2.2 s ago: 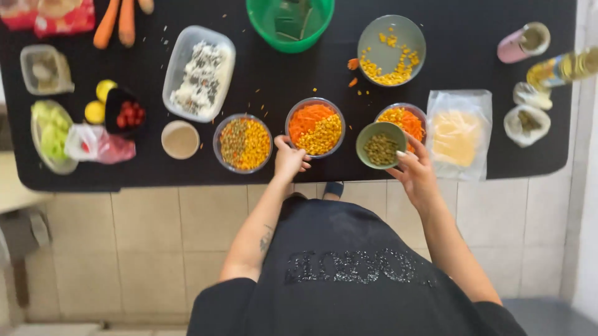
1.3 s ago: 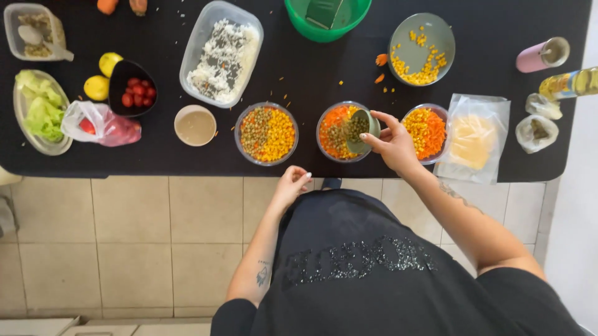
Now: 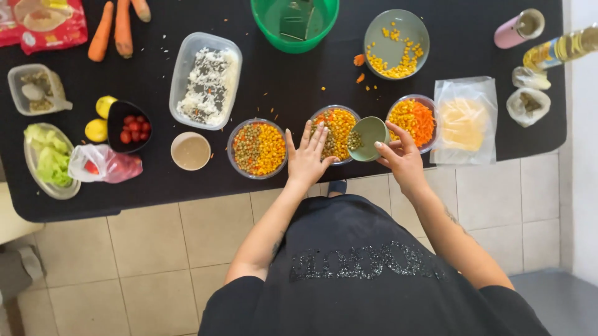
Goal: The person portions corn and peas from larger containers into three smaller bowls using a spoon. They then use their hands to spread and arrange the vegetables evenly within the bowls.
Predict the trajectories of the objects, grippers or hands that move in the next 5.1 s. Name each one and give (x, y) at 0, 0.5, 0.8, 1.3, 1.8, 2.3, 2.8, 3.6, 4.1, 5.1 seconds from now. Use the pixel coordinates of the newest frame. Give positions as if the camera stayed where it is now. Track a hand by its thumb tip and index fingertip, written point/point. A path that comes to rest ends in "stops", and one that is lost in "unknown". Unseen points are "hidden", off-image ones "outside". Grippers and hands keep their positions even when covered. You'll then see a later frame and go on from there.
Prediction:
small green bowl: (368, 139) (379, 145) (380, 145) (347, 143) (342, 125) (359, 121) (347, 143) (327, 136) (238, 153) (267, 123)
left hand: (338, 159)/(326, 131) (345, 158)/(332, 127) (342, 157)/(330, 125) (331, 173)/(321, 150) (320, 169)/(317, 151) (336, 164)/(325, 136) (335, 175)/(327, 155) (295, 182)/(297, 166) (242, 175)/(245, 156) (263, 167)/(244, 143)
right hand: (376, 145)/(388, 123) (388, 152)/(401, 132) (388, 153)/(401, 132) (349, 155)/(353, 127) (343, 137)/(352, 109) (363, 133)/(377, 107) (353, 152)/(361, 125) (335, 142)/(343, 119) (239, 164)/(234, 138) (282, 134)/(286, 107)

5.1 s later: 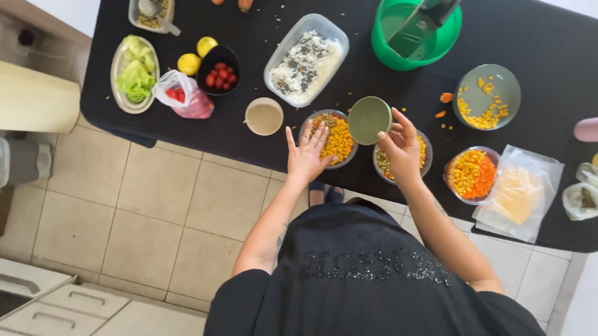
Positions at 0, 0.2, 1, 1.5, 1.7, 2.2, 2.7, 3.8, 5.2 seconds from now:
small green bowl: (370, 119) (379, 124) (251, 43) (248, 29) stops
small clear square tub of peas: (150, 11) (150, 11) (150, 11) (150, 11) (150, 11) outside outside outside outside
metal spoon: (158, 18) (158, 18) (158, 18) (158, 18) (158, 18) (162, 14) (202, 0) (254, 5) outside
left hand: (336, 158)/(327, 129) (335, 155)/(330, 129) (162, 76)/(152, 56) outside (120, 6)/outside outside/(128, 3) outside outside outside
right hand: (380, 135)/(395, 112) (397, 134)/(403, 116) (269, 49)/(271, 37) (256, 23)/(264, 10) (242, 2)/outside (163, 19)/outside (190, 7)/(207, 4) (267, 10)/outside (258, 1)/outside

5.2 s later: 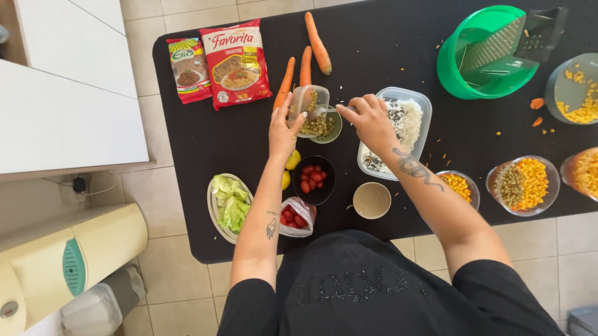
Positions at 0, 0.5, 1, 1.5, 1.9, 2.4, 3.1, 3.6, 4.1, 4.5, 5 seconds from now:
small green bowl: (326, 126) (326, 126) (326, 126) (326, 126) (326, 126) (326, 126) (326, 126) (344, 120) (531, 208) outside outside
small clear square tub of peas: (308, 111) (310, 113) (309, 110) (305, 110) (308, 109) (294, 108) (261, 129) stops
metal spoon: (326, 109) (332, 98) (331, 113) (338, 121) (327, 114) (345, 112) (264, 138) stops
clear round bowl of corn and carrot: (584, 173) (584, 173) (584, 173) (584, 173) (584, 173) (584, 173) (584, 173) (584, 173) (584, 173) (584, 173) (597, 168)
left hand: (304, 113)/(289, 92) (308, 116)/(292, 96) (302, 113)/(289, 95) (298, 114)/(285, 94) (299, 112)/(284, 92) (279, 113)/(268, 105) (247, 136)/(243, 132) (267, 145)/(257, 137) (529, 205)/(537, 186) outside outside
right hand: (354, 113)/(340, 110) (360, 105)/(346, 101) (366, 120)/(347, 113) (370, 125)/(351, 120) (355, 115)/(341, 114) (379, 121)/(365, 116) (305, 140)/(298, 127) (361, 126)/(359, 112) (549, 221)/(540, 201) outside outside

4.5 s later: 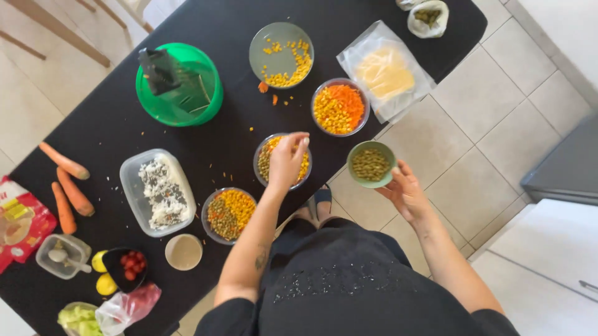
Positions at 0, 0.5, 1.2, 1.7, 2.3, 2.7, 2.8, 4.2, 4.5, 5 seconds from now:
small green bowl: (371, 164) (420, 98) (361, 96) (342, 105) (333, 114) (343, 116) (339, 118) (373, 79) (364, 86) (358, 99)
left hand: (307, 139)/(307, 134) (318, 87)/(316, 89) (364, 136)/(357, 139) (336, 173)/(331, 174) (329, 179)/(325, 180) (332, 177)/(327, 178) (333, 176)/(328, 176) (358, 138)/(335, 121) (367, 141)/(345, 128) (352, 135)/(340, 125)
right hand: (392, 169)/(390, 160) (442, 103)/(436, 96) (369, 96)/(360, 76) (347, 102)/(344, 80) (339, 114)/(333, 90) (350, 120)/(339, 95) (346, 121)/(335, 95) (385, 77)/(384, 59) (376, 84)/(374, 64) (372, 97)/(367, 75)

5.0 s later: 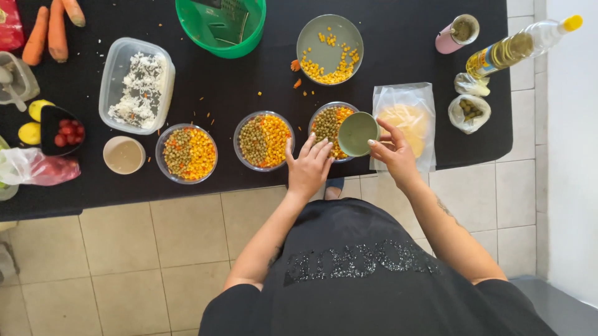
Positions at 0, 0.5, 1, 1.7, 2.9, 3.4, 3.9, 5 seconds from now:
small green bowl: (359, 134) (397, 128) (315, 132) (242, 113) (214, 86) stops
left hand: (334, 160)/(331, 144) (324, 183)/(323, 181) (286, 198)/(286, 195) (196, 206)/(196, 204) (9, 213)/(21, 213) outside outside outside
right hand: (371, 141)/(381, 119) (414, 142)/(420, 122) (328, 143)/(332, 114) (256, 125)/(262, 99) outside outside outside outside

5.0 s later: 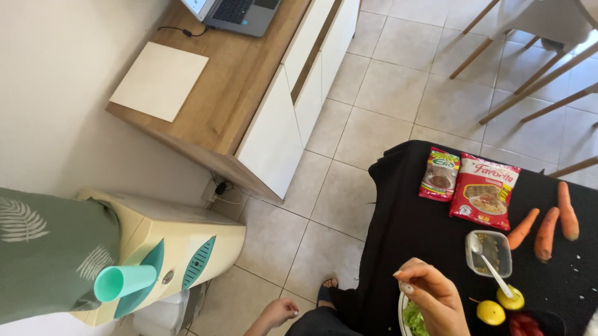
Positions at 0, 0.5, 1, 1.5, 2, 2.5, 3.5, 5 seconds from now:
left hand: (297, 313)/(297, 313) (327, 290)/(328, 287) outside outside outside outside outside outside
right hand: (407, 287)/(402, 280) outside outside outside outside outside outside outside

